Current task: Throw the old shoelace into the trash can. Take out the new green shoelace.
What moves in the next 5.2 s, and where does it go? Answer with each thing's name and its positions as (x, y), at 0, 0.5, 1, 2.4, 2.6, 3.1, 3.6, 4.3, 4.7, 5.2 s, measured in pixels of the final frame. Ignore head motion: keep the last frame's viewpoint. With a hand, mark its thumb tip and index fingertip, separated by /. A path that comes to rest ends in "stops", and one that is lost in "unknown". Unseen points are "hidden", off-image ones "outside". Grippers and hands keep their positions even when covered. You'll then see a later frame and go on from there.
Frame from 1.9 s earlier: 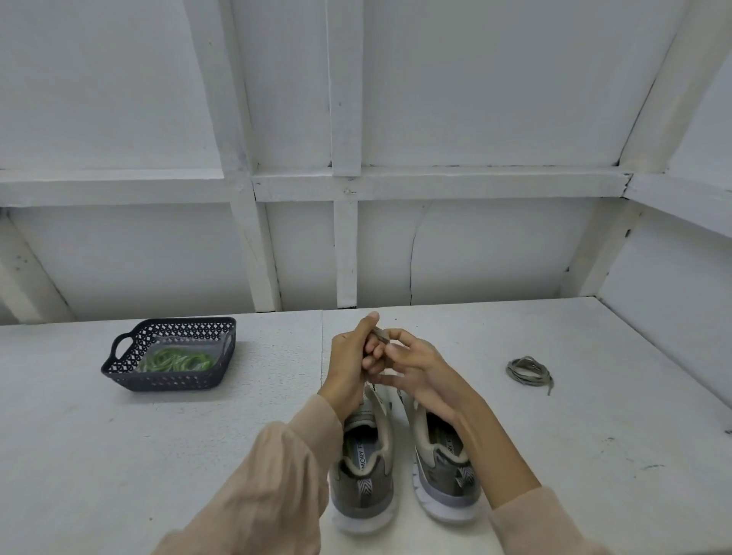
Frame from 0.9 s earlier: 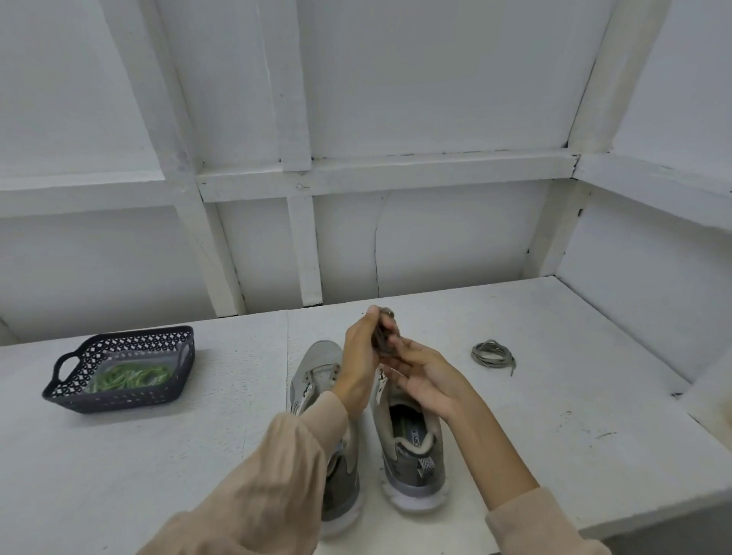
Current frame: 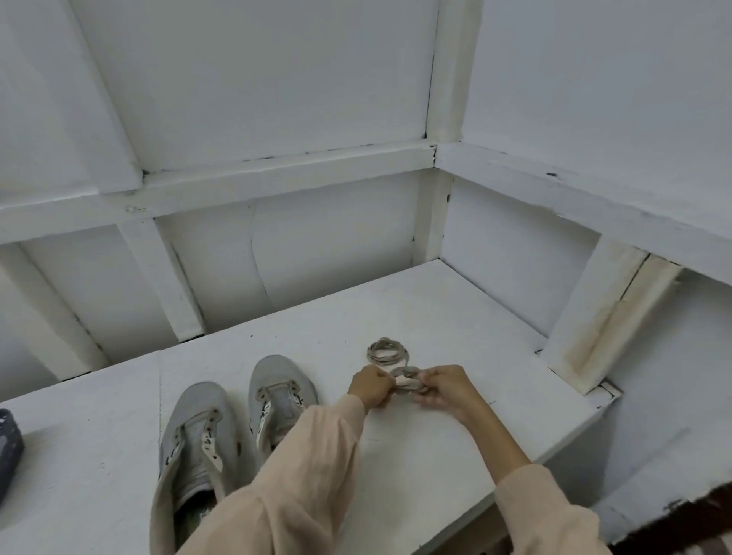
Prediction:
grey shoelace: (407, 379) (404, 399) (411, 397) (452, 387) (489, 414) (592, 536) outside hidden hidden hidden
grey shoelace: (387, 351) (387, 351) (383, 351) (474, 393) (514, 422) outside outside hidden hidden hidden
left hand: (392, 383)/(396, 390) (390, 393)/(384, 395) (401, 382)/(399, 361) (454, 390)/(452, 404) (495, 418)/(491, 432) (601, 543)/(594, 532) outside outside (551, 548)/(561, 543) (199, 484)/(219, 459)
right hand: (418, 379)/(418, 380) (408, 387)/(416, 390) (393, 335)/(391, 318) (464, 382)/(460, 382) (503, 407)/(498, 405) (604, 534)/(593, 523) outside outside (573, 514)/(551, 502) (246, 415)/(227, 407)

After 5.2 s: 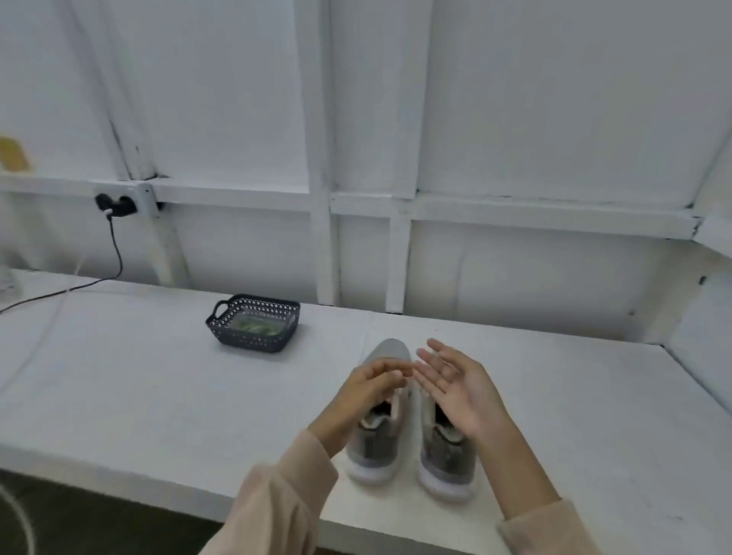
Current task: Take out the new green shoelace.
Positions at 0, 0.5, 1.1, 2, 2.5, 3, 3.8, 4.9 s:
clear plastic bag: (256, 325) (256, 325) (258, 328) (270, 330) (266, 404) (257, 402) stops
green shoelace: (267, 328) (267, 328) (264, 332) (273, 334) (269, 405) (268, 405) (267, 404) (271, 395)
green shoelace: (245, 325) (245, 325) (245, 324) (244, 333) (241, 398) (238, 396) (235, 385) (208, 393)
left hand: (399, 377)/(413, 371) (237, 313)/(245, 312) (227, 315)/(230, 317) (230, 325)/(232, 320) (227, 390)/(224, 378) (304, 382)/(301, 381) (293, 375)/(300, 369) (230, 380)/(245, 367)
right hand: (437, 356)/(425, 346) (290, 301)/(285, 299) (284, 312)/(281, 313) (309, 315)/(311, 302) (314, 385)/(307, 376) (308, 391)/(305, 385) (300, 389)/(295, 399) (286, 397)/(283, 389)

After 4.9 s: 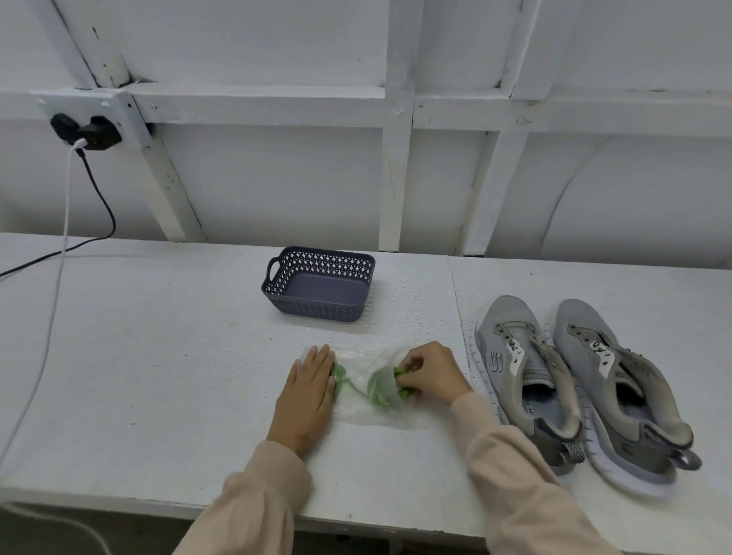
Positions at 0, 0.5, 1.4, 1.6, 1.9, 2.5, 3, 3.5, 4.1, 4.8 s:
clear plastic bag: (366, 387) (341, 389) (325, 380) (325, 380) (324, 383) (326, 386) (329, 385) (342, 373) (349, 372) (317, 369)
green shoelace: (388, 387) (430, 348) (438, 344) stops
green shoelace: (337, 375) (337, 375) (337, 375) (337, 375) (337, 375) (337, 375) (295, 395) (316, 388) (326, 382) (393, 384)
left hand: (336, 377)/(330, 346) (302, 380)/(303, 351) (266, 388)/(281, 354) (268, 388)/(283, 355) (269, 387)/(284, 355) (277, 377)/(276, 352) (299, 383)/(291, 349) (327, 372)/(317, 337) (328, 365)/(327, 343) (269, 359)/(274, 345)
right hand: (401, 385)/(401, 378) (440, 340)/(443, 336) (368, 372)/(365, 354) (358, 366)/(356, 357) (356, 383)/(342, 372) (332, 384)/(324, 366) (328, 386)/(324, 382) (327, 365)/(329, 373) (343, 370)/(350, 361) (409, 380)/(409, 370)

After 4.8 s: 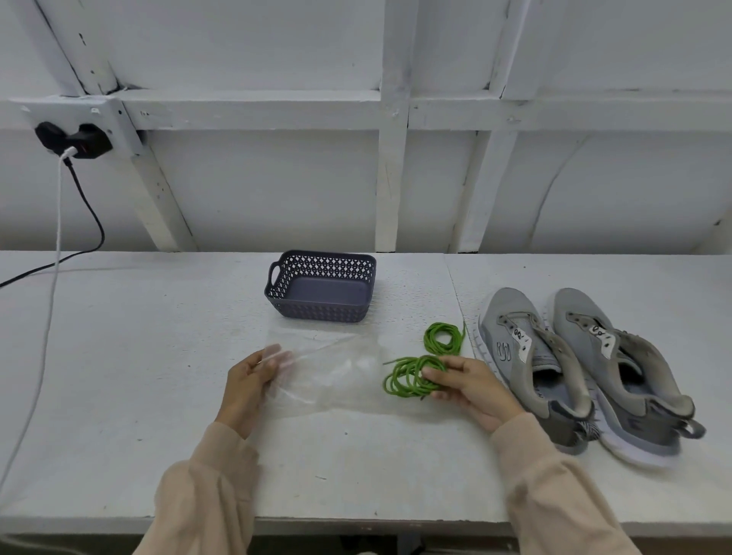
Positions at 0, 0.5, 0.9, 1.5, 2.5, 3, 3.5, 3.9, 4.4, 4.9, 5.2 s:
clear plastic bag: (328, 371) (329, 370) (335, 369) (320, 367) (325, 288) (321, 299) (324, 300) (304, 293) stops
green shoelace: (414, 377) (448, 416) (442, 421) (449, 408) stops
left hand: (277, 364)/(281, 350) (277, 363)/(281, 352) (290, 362)/(290, 352) (271, 345)/(270, 329) (287, 278)/(286, 266) (294, 294)/(303, 282) (303, 297)/(305, 295) (371, 267)/(379, 260) (524, 315)/(521, 302) (529, 328)/(518, 315) (525, 330)/(516, 316)
right hand: (422, 375)/(420, 365) (454, 402)/(460, 378) (421, 423)/(433, 379) (358, 350)/(375, 338) (362, 279)/(363, 267) (347, 290)/(344, 279) (343, 293)/(332, 277) (410, 265)/(410, 238) (605, 314)/(597, 289) (629, 373)/(603, 325) (647, 366)/(615, 324)

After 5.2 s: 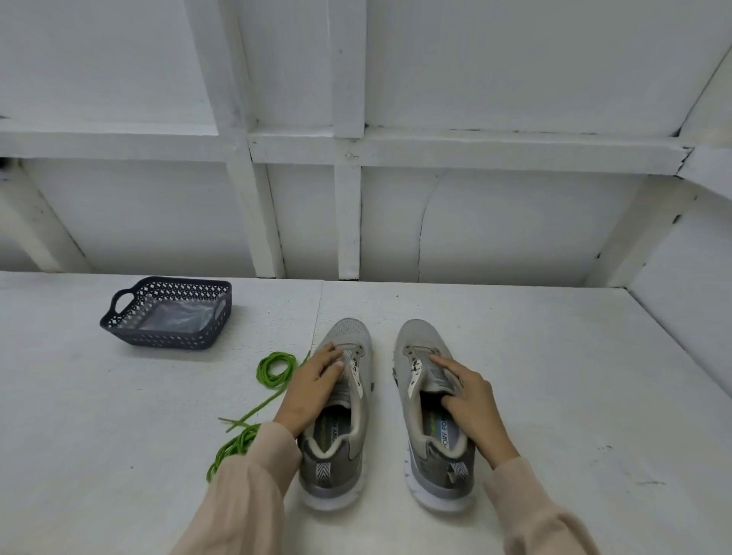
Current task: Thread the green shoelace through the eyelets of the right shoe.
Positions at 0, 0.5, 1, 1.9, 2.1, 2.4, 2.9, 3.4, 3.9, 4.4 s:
green shoelace: (277, 371) (280, 369) (308, 318) (425, 336) (419, 333) (409, 324) (436, 336) (426, 304) (417, 325) (489, 313)
left hand: (340, 362)/(342, 347) (270, 354)/(271, 333) (297, 305)/(302, 309) (438, 330)/(439, 327) (424, 324)/(433, 318) (415, 307)/(420, 306) (439, 319)/(437, 320) (382, 316)/(381, 311) (419, 305)/(420, 310) (347, 287)/(356, 299)
right hand: (452, 402)/(429, 358) (449, 401)/(429, 359) (441, 397)/(428, 353) (587, 304)/(569, 311) (633, 331)/(615, 329) (575, 338)/(606, 337) (458, 319)/(460, 319) (615, 303)/(610, 311) (417, 343)/(420, 350) (586, 310)/(567, 323)

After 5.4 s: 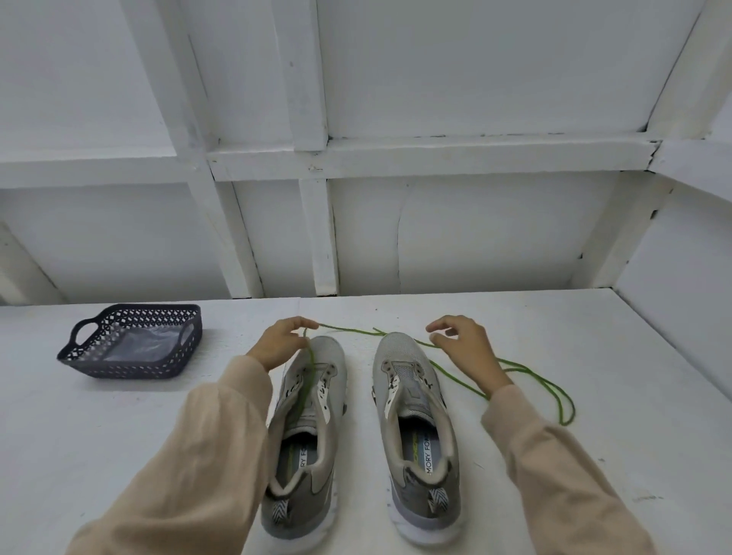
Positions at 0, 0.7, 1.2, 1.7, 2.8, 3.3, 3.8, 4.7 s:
green shoelace: (520, 370) (510, 364) (512, 365) (517, 366) (514, 367) (518, 368) (508, 365) (486, 396)
left hand: (304, 343)/(319, 329) (294, 399)/(332, 379) (297, 404)/(329, 371) (305, 402)/(329, 379) (294, 370)/(308, 368) (342, 326)/(348, 328) (383, 345)/(385, 326) (376, 361)/(381, 360)
right hand: (430, 337)/(425, 333) (395, 323)/(391, 320) (397, 320)/(393, 319) (407, 317)/(396, 320) (400, 348)/(402, 354) (385, 325)/(379, 326) (378, 334)/(374, 332) (442, 358)/(441, 359)

